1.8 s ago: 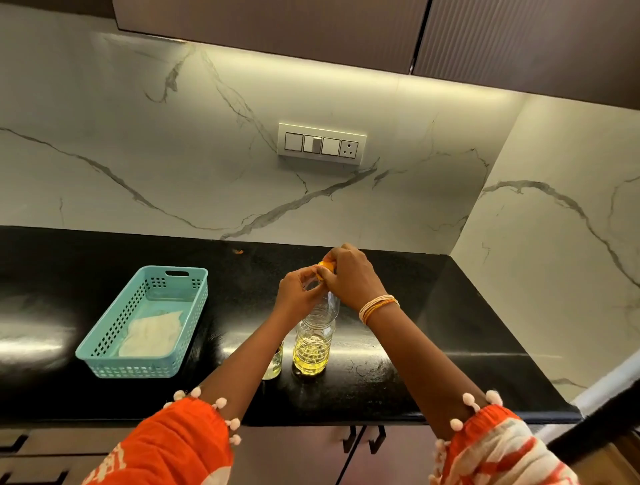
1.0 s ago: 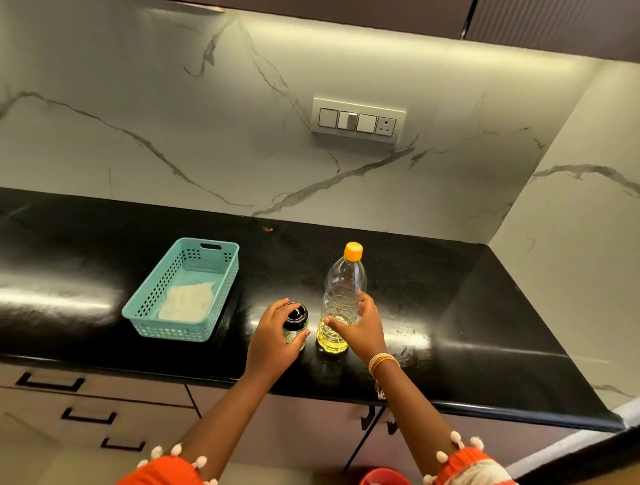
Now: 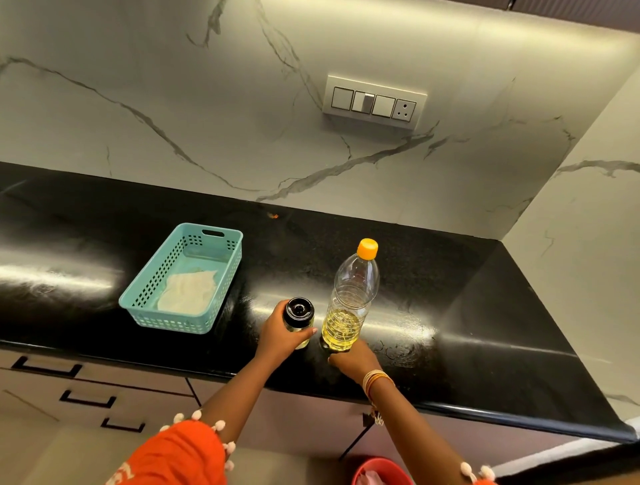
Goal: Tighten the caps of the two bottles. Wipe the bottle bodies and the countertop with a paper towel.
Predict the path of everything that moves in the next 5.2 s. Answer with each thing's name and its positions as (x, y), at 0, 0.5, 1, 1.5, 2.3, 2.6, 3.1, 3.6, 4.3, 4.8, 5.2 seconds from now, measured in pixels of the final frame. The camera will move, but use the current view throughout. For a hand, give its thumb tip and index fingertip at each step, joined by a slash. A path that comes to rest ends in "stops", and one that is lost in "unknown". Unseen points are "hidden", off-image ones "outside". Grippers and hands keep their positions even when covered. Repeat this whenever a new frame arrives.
white paper towel: (187, 292) (187, 292) (187, 292) (187, 292) (187, 292) (183, 295) (183, 297) (178, 263) (236, 279) (339, 337) (404, 301)
left hand: (318, 332)/(299, 306) (294, 326)/(282, 299) (186, 280)/(191, 266) (164, 258)/(171, 245) (161, 254)/(169, 237) (164, 254)/(170, 238) (160, 257)/(170, 240) (179, 248)/(185, 247) (234, 249)/(240, 253) (311, 295)/(316, 301) (363, 253)/(359, 244)
right hand: (325, 357)/(335, 356) (301, 327)/(300, 335) (224, 284)/(218, 279) (200, 265)/(207, 257) (184, 277)/(196, 272) (189, 270)/(193, 271) (187, 277)/(195, 271) (190, 241)/(189, 238) (245, 267)/(243, 265) (349, 313)/(345, 303) (427, 293)/(424, 281)

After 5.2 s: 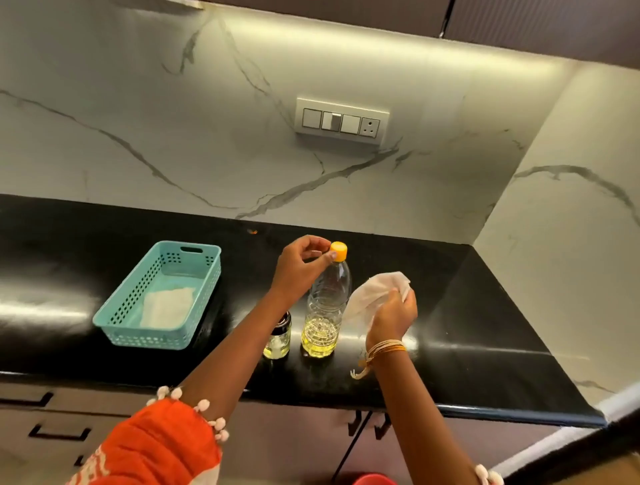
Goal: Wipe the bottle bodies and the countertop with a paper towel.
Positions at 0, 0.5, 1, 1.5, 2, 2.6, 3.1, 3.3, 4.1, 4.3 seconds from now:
white paper towel: (373, 298) (344, 261) (350, 293) (362, 269) (369, 261) (361, 290) (344, 295) (368, 286) (376, 257) (342, 224)
left hand: (332, 255)/(329, 247) (334, 253)/(336, 239) (343, 255)/(340, 236) (354, 260)/(361, 237) (360, 257)/(350, 226) (355, 256)/(358, 248) (348, 240)/(354, 236) (351, 240)/(358, 236) (353, 246)/(356, 238) (357, 249)/(361, 245)
right hand: (395, 290)/(392, 279) (343, 261)/(333, 249) (362, 281)/(341, 278) (361, 268)/(344, 264) (372, 256)/(369, 256) (370, 290)/(364, 275) (351, 323)/(343, 299) (371, 296)/(368, 276) (384, 260)/(373, 252) (358, 237)/(346, 226)

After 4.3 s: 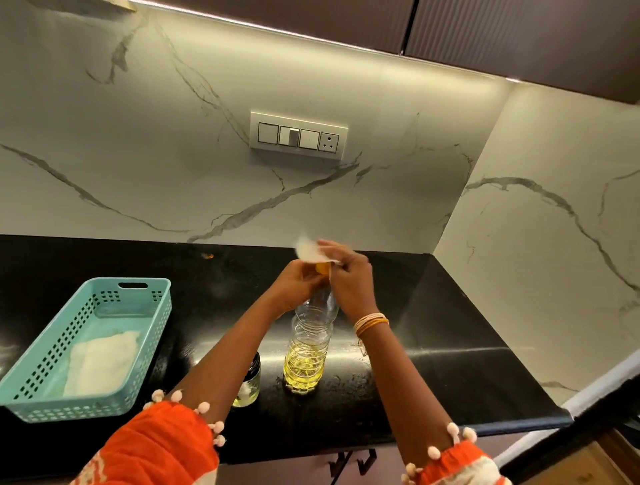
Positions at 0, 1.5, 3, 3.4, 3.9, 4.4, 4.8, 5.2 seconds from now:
white paper towel: (312, 252) (340, 272) (333, 281) (329, 301) (339, 343) (335, 337) (323, 308) (338, 343)
left hand: (329, 277)/(333, 273) (326, 273)/(331, 251) (319, 257)/(309, 257) (312, 262)/(305, 267) (299, 257)/(295, 276) (287, 259)/(286, 275) (310, 269)/(298, 273) (319, 272)/(311, 273)
right hand: (330, 265)/(316, 253) (338, 269)/(329, 269) (335, 315)/(330, 290) (333, 314)/(329, 295) (344, 356)/(332, 352) (339, 367)/(334, 341) (333, 327)/(325, 309) (344, 348)/(336, 332)

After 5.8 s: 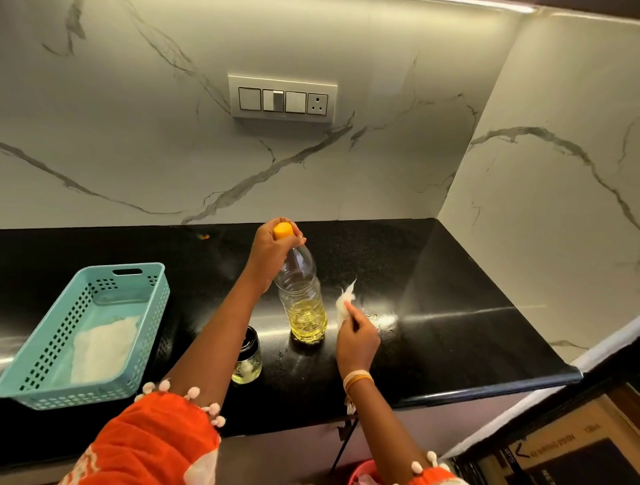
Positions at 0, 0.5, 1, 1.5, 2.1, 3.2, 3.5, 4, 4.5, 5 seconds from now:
clear plastic oil bottle with orange cap: (299, 288) (294, 293) (288, 290) (284, 287) (282, 296) (288, 300) (291, 298) (304, 290) (304, 290) (297, 287)
white paper towel: (345, 302) (326, 307) (309, 279) (307, 271) (322, 294) (333, 314) (336, 320) (339, 301) (330, 279) (320, 280)
left hand: (300, 240)/(298, 236) (279, 227)/(272, 232) (280, 226)/(271, 227) (277, 225)/(265, 235) (276, 233)/(270, 216) (276, 232)/(267, 220) (273, 221)/(265, 216) (301, 229)/(283, 211) (302, 219)/(295, 236) (278, 212)/(280, 240)
right hand: (350, 313)/(348, 298) (327, 324)/(323, 315) (314, 299)/(309, 285) (312, 270)/(307, 270) (331, 305)/(322, 310) (326, 336)/(319, 332) (346, 333)/(337, 325) (341, 320)/(338, 309) (332, 294)/(327, 295) (319, 297)/(319, 298)

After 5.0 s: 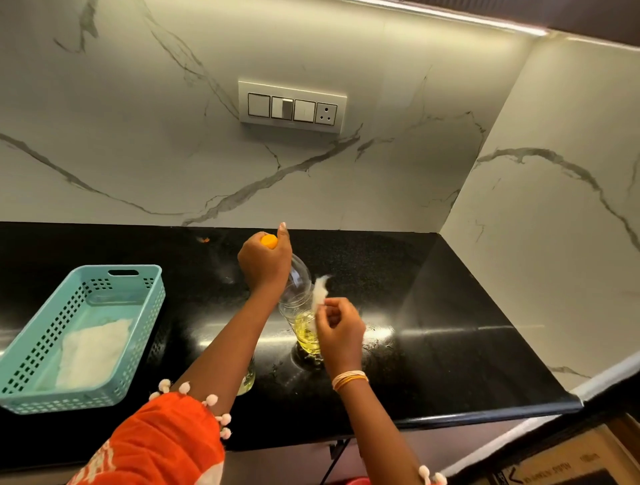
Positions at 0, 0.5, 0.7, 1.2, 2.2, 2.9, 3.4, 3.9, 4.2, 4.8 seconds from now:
clear plastic oil bottle with orange cap: (298, 303) (291, 299) (295, 297) (307, 310) (284, 312) stops
small glass oil jar with black cap: (247, 380) (247, 380) (247, 380) (237, 377) (221, 372) (189, 294) (179, 287) (169, 294) (175, 303) (176, 298)
white paper towel: (320, 293) (322, 357) (325, 344) (329, 352) (270, 370) (235, 240) (215, 297) (216, 310) (216, 250) (219, 248)
left hand: (282, 221)/(281, 250) (264, 218)/(266, 246) (293, 221)/(285, 245) (349, 277)/(335, 259) (258, 366)/(247, 347) (224, 247)/(253, 253) (206, 244)/(243, 270) (203, 246)/(239, 273) (214, 258)/(246, 271) (213, 255)/(250, 268)
right hand: (319, 310)/(319, 311) (328, 346)/(328, 348) (332, 336)/(330, 337) (336, 339)/(335, 339) (273, 357)/(273, 355) (251, 256)/(247, 242) (244, 290)/(230, 282) (235, 314)/(223, 312) (242, 273)/(232, 255) (241, 273)/(233, 252)

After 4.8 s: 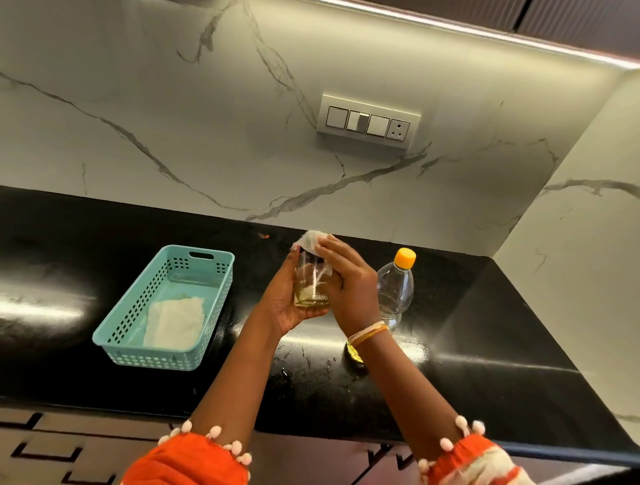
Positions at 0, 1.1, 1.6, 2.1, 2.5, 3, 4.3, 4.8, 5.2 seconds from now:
small glass oil jar with black cap: (313, 275) (327, 278) (322, 275) (318, 274) (318, 282) (320, 276) (327, 276) (317, 285) (312, 289)
white paper towel: (311, 242) (336, 245) (329, 283) (316, 302) (320, 252) (331, 251) (329, 319) (349, 309) (331, 328)
left hand: (301, 248)/(329, 264) (319, 249)/(345, 270) (318, 250)/(340, 271) (304, 250)/(336, 272) (311, 252)/(337, 267) (305, 252)/(339, 267) (350, 270)/(340, 260) (339, 287)/(326, 269) (331, 291)/(316, 272)
right hand: (329, 266)/(321, 247) (352, 264)/(348, 245) (350, 283)/(343, 267) (335, 310)/(325, 299) (337, 274)/(329, 257) (346, 259)/(340, 245) (329, 306)/(327, 292) (335, 323)/(332, 302) (332, 336)/(324, 319)

